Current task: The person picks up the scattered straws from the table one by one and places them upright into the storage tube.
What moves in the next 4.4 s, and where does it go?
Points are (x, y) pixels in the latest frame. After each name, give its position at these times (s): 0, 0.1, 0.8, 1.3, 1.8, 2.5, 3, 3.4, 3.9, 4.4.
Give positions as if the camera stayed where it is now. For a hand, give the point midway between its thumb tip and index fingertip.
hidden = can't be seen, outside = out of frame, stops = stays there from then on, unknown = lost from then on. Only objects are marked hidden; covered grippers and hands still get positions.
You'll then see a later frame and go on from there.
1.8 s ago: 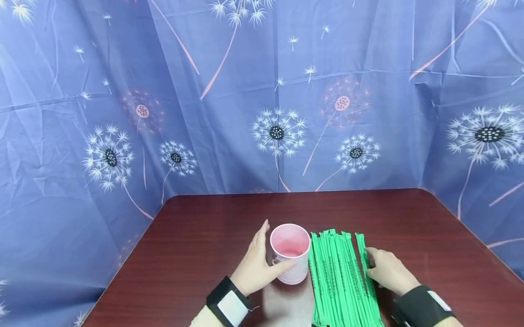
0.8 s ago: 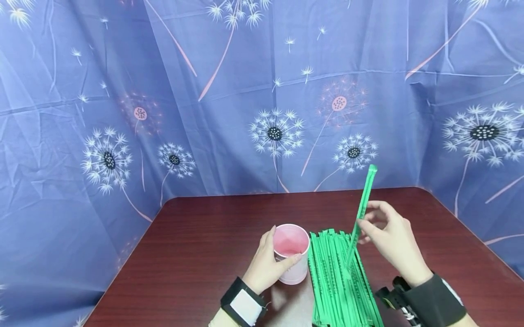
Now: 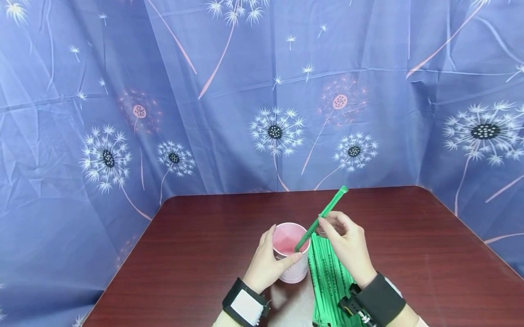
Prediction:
green wrapped straw: (318, 223) (314, 227) (313, 242) stops
green wrapped straw: hidden hidden hidden (364, 273) (365, 271) (324, 245) (280, 222) (269, 225) (279, 239) (273, 239)
green wrapped straw: hidden hidden hidden hidden hidden hidden hidden hidden (365, 277) (360, 257)
left hand: (290, 238) (290, 238) (290, 239) (290, 239) (290, 239) (315, 232) (267, 207) (263, 207) (280, 224) (274, 241)
right hand: (322, 219) (319, 222) (322, 230) (357, 252) (360, 253) (317, 239) (329, 240) (350, 254) (357, 265) (357, 250)

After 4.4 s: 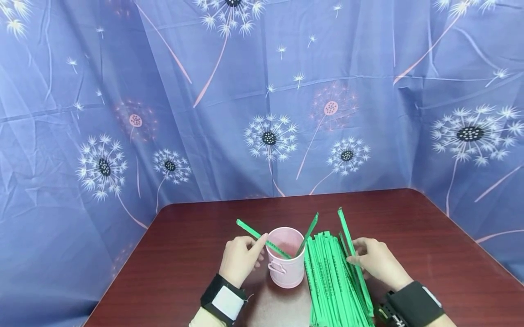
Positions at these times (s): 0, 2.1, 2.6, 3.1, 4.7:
green wrapped straw: (355, 258) (269, 236) (274, 243) (272, 245) hidden
green wrapped straw: hidden (361, 271) (361, 273) (360, 275) (278, 237)
left hand: (270, 244) (270, 224) (277, 233) (274, 237) (273, 225)
right hand: (352, 251) (354, 272) unknown

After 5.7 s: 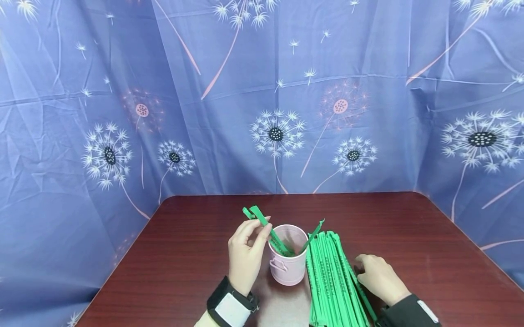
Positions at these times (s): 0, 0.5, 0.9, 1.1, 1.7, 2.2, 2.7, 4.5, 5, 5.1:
green wrapped straw: (355, 279) (354, 278) (354, 277) (355, 277) (346, 249) (320, 249) (295, 252) (271, 240) (266, 239) (266, 239)
green wrapped straw: hidden hidden hidden hidden hidden hidden hidden (351, 279) (349, 270) (345, 259)
left hand: (274, 224) (275, 232) (274, 235) (271, 236) (278, 244) (302, 249) (303, 247) (275, 243) (278, 248) (284, 246)

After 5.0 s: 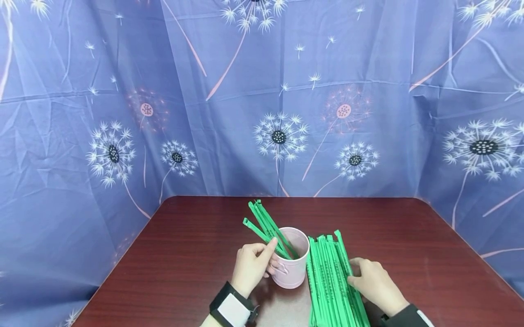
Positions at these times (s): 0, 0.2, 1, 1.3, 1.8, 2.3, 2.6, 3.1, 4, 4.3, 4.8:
green wrapped straw: (350, 274) (346, 263) (301, 255) (300, 254) (261, 223) (267, 233) (270, 238) (272, 240) hidden hidden hidden
green wrapped straw: hidden hidden hidden hidden hidden hidden (352, 284) (351, 286) (323, 248) (304, 252) (296, 249)
left hand: (280, 250) (286, 248) (301, 245) (300, 244) (253, 216) (263, 224) (267, 228) (275, 235) (290, 241) stops
right hand: (351, 270) (346, 260) (311, 269) (311, 268) (326, 262) (345, 279) (349, 283) (348, 279) (326, 253) (312, 263) (312, 266)

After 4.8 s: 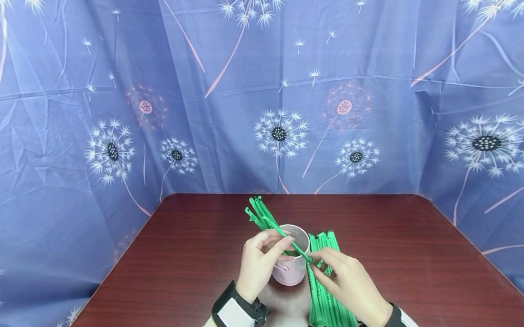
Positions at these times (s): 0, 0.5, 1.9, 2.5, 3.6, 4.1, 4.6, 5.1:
green wrapped straw: (296, 247) (264, 224) (272, 240) hidden hidden hidden hidden hidden
green wrapped straw: hidden hidden (352, 281) (324, 243) (266, 222) (269, 229) (271, 232) hidden
left hand: (293, 238) (257, 215) (272, 238) (296, 236) (257, 211) (263, 217) (273, 228) (273, 231)
right hand: (312, 264) (329, 260) (348, 277) (333, 254) (333, 274) (345, 283) (347, 282) (347, 276)

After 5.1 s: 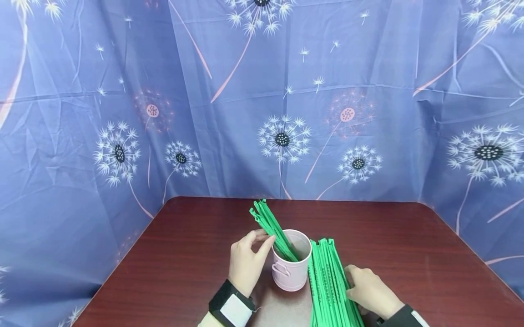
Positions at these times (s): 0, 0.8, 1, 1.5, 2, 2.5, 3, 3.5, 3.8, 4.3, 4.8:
green wrapped straw: (350, 286) (318, 254) (309, 256) (301, 257) (280, 239) (266, 231) (274, 240) (273, 242) (273, 242) (273, 242) hidden
green wrapped straw: hidden hidden hidden hidden hidden hidden (344, 283) (345, 282) (346, 280) (313, 254) (301, 256)
left hand: (276, 235) (287, 245) (294, 243) (298, 246) (268, 227) (262, 225) (278, 237) (277, 241) (278, 247) (300, 249) (294, 240)
right hand: (349, 282) (324, 261) (316, 264) (309, 270) (322, 271) (337, 283) (340, 285) (342, 281) (341, 272) (317, 262) (311, 268)

